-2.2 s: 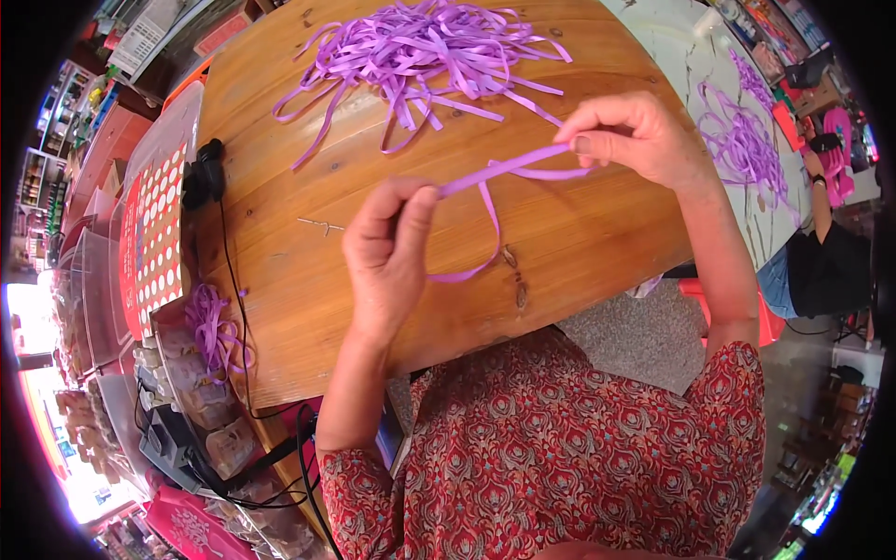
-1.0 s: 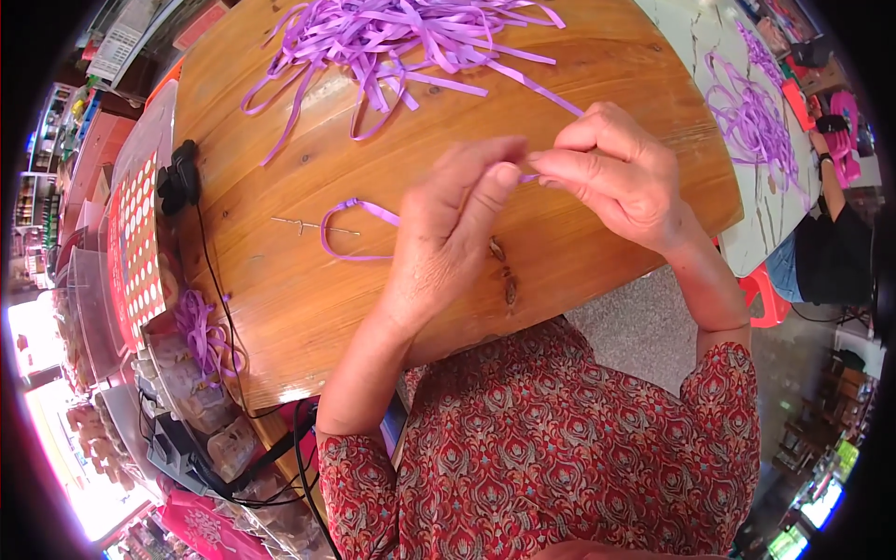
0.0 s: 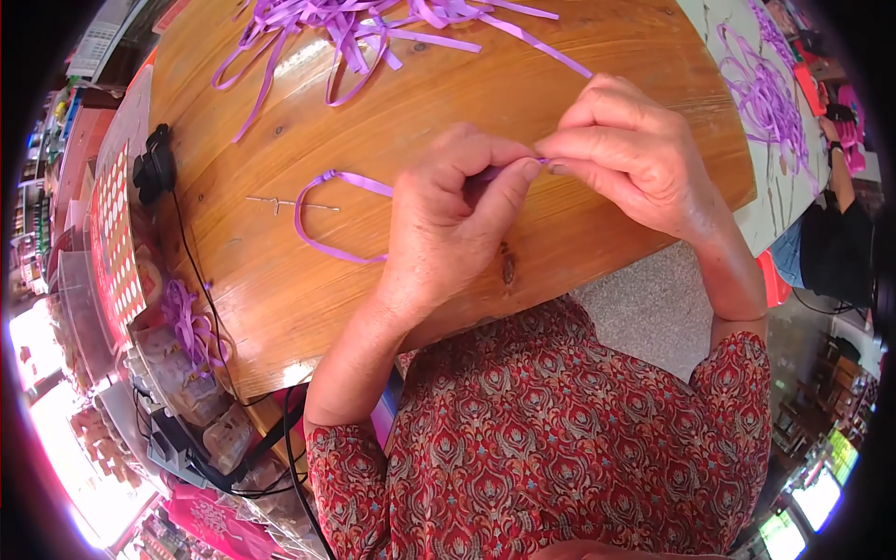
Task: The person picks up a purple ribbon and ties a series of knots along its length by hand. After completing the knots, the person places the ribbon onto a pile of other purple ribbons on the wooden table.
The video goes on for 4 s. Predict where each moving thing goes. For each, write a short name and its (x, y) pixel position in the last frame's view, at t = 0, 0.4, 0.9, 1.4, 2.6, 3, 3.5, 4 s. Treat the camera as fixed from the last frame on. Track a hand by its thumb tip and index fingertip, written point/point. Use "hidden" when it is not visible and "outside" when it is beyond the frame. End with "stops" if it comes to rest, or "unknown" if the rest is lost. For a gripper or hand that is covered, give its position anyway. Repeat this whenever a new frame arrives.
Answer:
left hand: (527, 170)/(523, 168) (529, 157)/(526, 146) (536, 170)/(530, 150) (518, 171)/(521, 160) (519, 176)/(516, 161) (521, 179)/(516, 167) (522, 185)/(521, 181) (518, 175)/(513, 175)
right hand: (562, 173)/(551, 148) (582, 200)/(565, 191) (553, 165)/(537, 139) (546, 184)/(526, 144) (572, 181)/(540, 146) (543, 181)/(527, 151) (554, 199)/(533, 165) (553, 204)/(549, 140)

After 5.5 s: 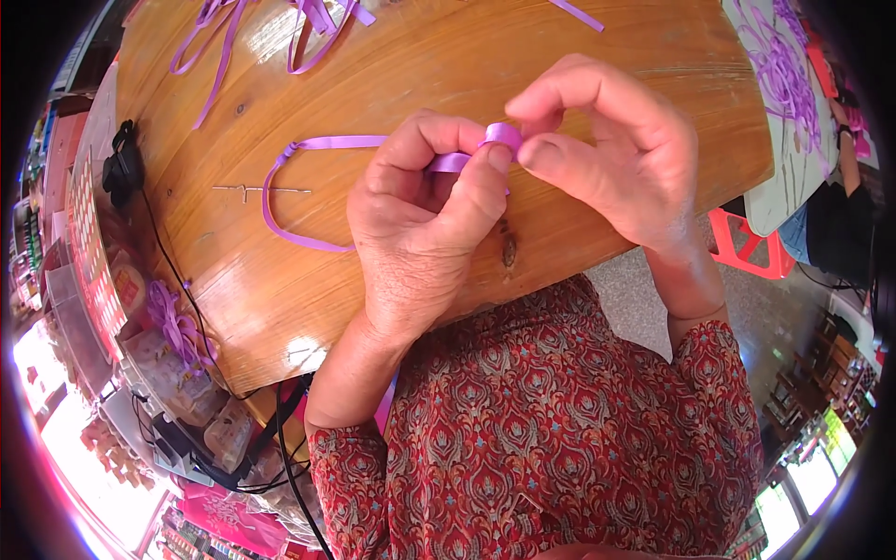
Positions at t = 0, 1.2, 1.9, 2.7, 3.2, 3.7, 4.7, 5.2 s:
purple satin ribbon: (295, 146) (293, 142) (302, 138) (311, 132) (310, 130) (311, 129) (304, 134) (305, 126)
left hand: (501, 149)/(490, 136) (508, 175)/(503, 150) (520, 176)/(505, 147) (495, 170)/(494, 155) (499, 170)/(496, 157) (481, 164)/(470, 156) (515, 201)/(515, 207) (449, 166)/(440, 168)
right hand: (538, 134)/(537, 118) (536, 167)/(532, 141) (558, 143)/(559, 127) (536, 194)/(529, 107) (547, 164)/(547, 136) (571, 168)/(566, 95) (603, 201)/(608, 167) (605, 138)/(609, 117)

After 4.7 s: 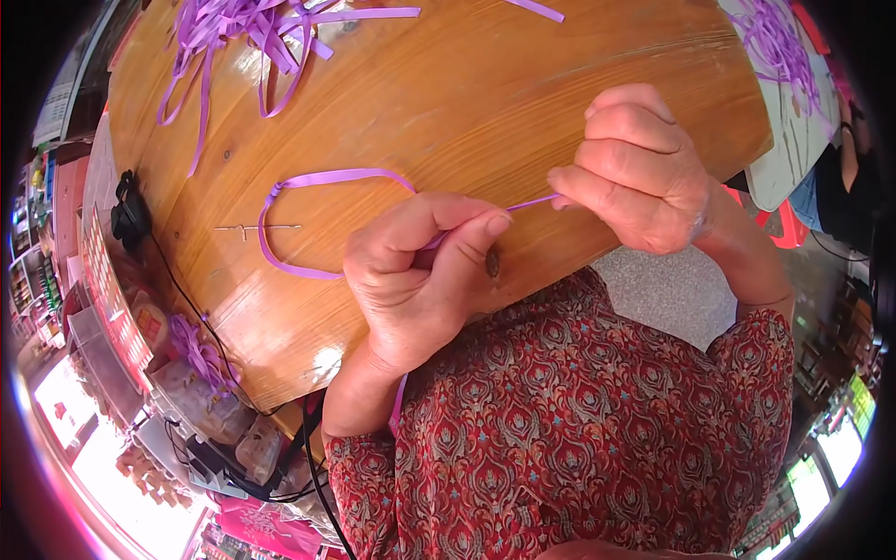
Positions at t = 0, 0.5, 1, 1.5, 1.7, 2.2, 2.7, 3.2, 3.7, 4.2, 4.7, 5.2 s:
purple satin ribbon: (280, 186) (277, 183) (265, 190) (250, 209) (259, 205) (253, 207) (352, 269) (502, 131) (461, 142) (346, 198) (328, 182) (329, 180)
left hand: (487, 220)/(487, 226) (415, 198)/(405, 201) (398, 222)/(385, 217) (407, 242)/(388, 234) (422, 232)/(408, 228) (390, 231)/(379, 224) (137, 347)/(159, 332) (179, 205)/(131, 213) (425, 154)/(419, 154) (523, 125)/(527, 89) (487, 141)/(489, 133) (482, 139)/(483, 130)
right hand: (579, 207)/(577, 173) (576, 140)/(575, 119) (499, 201)/(495, 176) (514, 181)/(444, 161) (521, 146)/(480, 147) (466, 196)/(423, 137) (450, 259)/(405, 232) (587, 129)/(562, 108) (624, 96)/(603, 67) (547, 143)/(537, 107) (630, 100)/(611, 48) (563, 172)/(539, 104)

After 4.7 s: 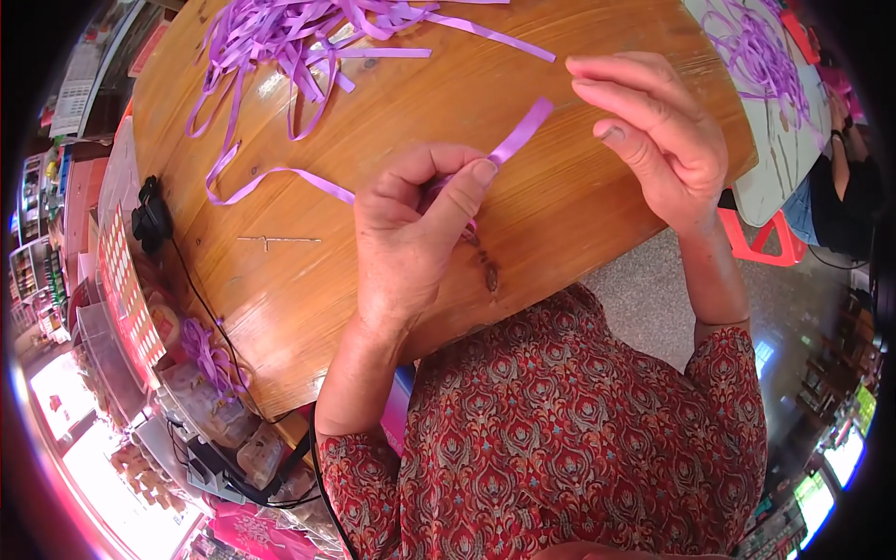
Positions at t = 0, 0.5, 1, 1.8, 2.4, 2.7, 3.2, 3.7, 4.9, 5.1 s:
purple satin ribbon: (349, 197) (350, 195) (352, 196) (369, 205) (370, 204) (363, 201) (364, 201) (362, 200) (367, 194) (369, 194)
left hand: (482, 166)/(484, 160) (478, 165)/(479, 158) (486, 170)/(488, 165) (502, 175)/(496, 152) (493, 183)/(497, 166) (488, 180)/(491, 170) (495, 170)/(491, 166) (493, 171)/(486, 162) (489, 185)/(488, 166) (493, 187)/(491, 168)
right hand: (601, 127)/(583, 83) (547, 192)/(524, 134) (549, 201)/(536, 187) (526, 168)/(500, 138) (522, 188)/(501, 154) (529, 196)/(499, 160) (527, 186)/(516, 131) (523, 159)/(525, 157) (522, 183)/(515, 154) (525, 182)/(519, 157)

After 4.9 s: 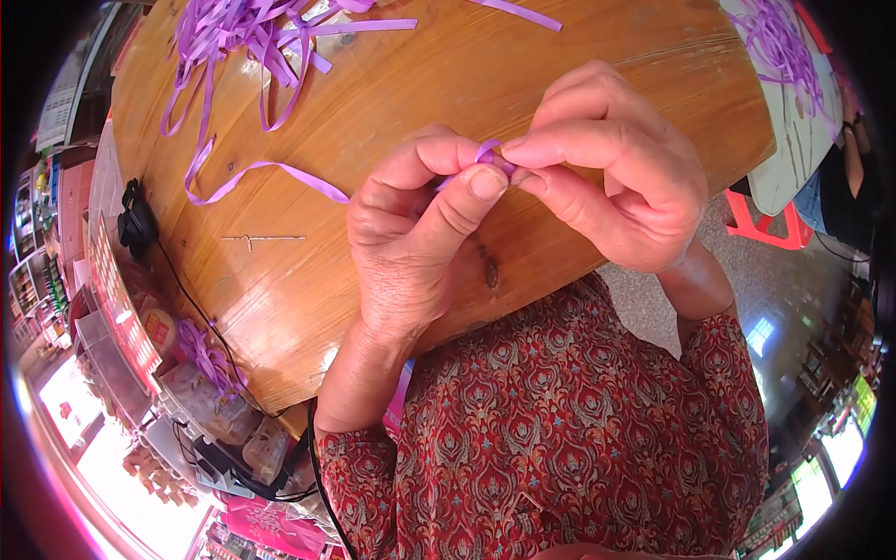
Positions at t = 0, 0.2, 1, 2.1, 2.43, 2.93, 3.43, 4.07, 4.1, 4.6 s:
purple satin ribbon: (343, 199) (345, 199) (352, 199) (356, 203) (350, 201) (346, 195) (346, 192) (335, 194) (337, 194) (386, 201)
left hand: (488, 180)/(486, 158) (492, 183)/(490, 160) (506, 188)/(505, 168) (502, 190)/(508, 181) (501, 194)/(502, 194) (488, 190)/(487, 183) (480, 187)/(481, 176) (469, 179)/(466, 176) (471, 178)/(469, 177) (344, 151)/(303, 109)
right hand: (527, 176)/(519, 145) (530, 175)/(523, 149) (561, 153)/(561, 142) (561, 208)/(537, 163) (577, 193)/(578, 159) (575, 198)/(564, 124) (551, 276)/(520, 161) (554, 203)/(561, 189) (556, 202)/(563, 188) (643, 67)/(632, 48)

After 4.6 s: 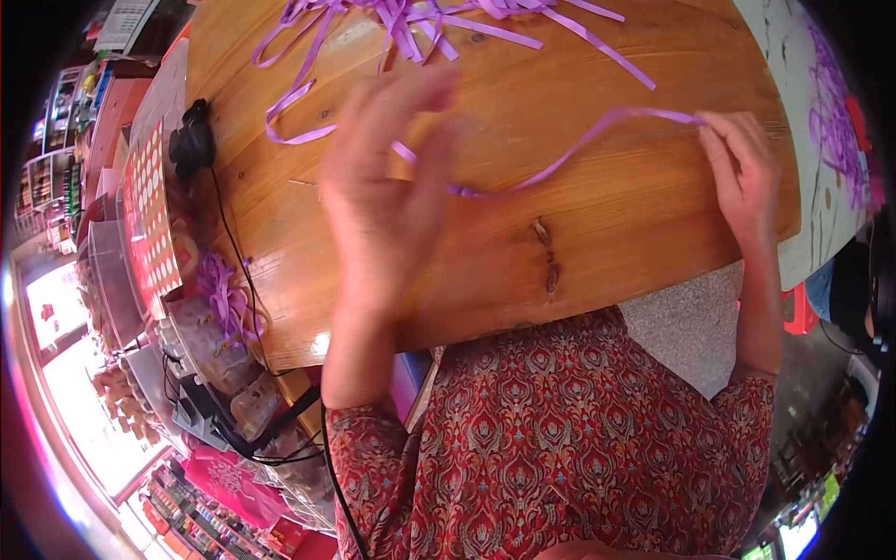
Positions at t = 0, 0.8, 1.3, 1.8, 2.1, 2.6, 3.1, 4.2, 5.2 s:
purple satin ribbon: (463, 192) (461, 187) (436, 208) (546, 147) (567, 116) (537, 93) (584, 191) (515, 224) (531, 229)
left hand: (473, 130)/(454, 81) (452, 198)/(446, 177) (467, 212)/(459, 198) (326, 200)/(315, 192) (255, 201)/(251, 191) (229, 196)/(231, 182) (347, 176)/(340, 154) (493, 240)/(510, 223) (499, 242)/(506, 231)
right hand: (708, 136)/(703, 118) (488, 196)/(472, 171) (504, 228)/(479, 191) (738, 160)/(739, 146) (814, 161)/(812, 145) (829, 157)/(823, 133) (804, 135)/(802, 99) (526, 239)/(508, 201) (523, 252)/(520, 214)

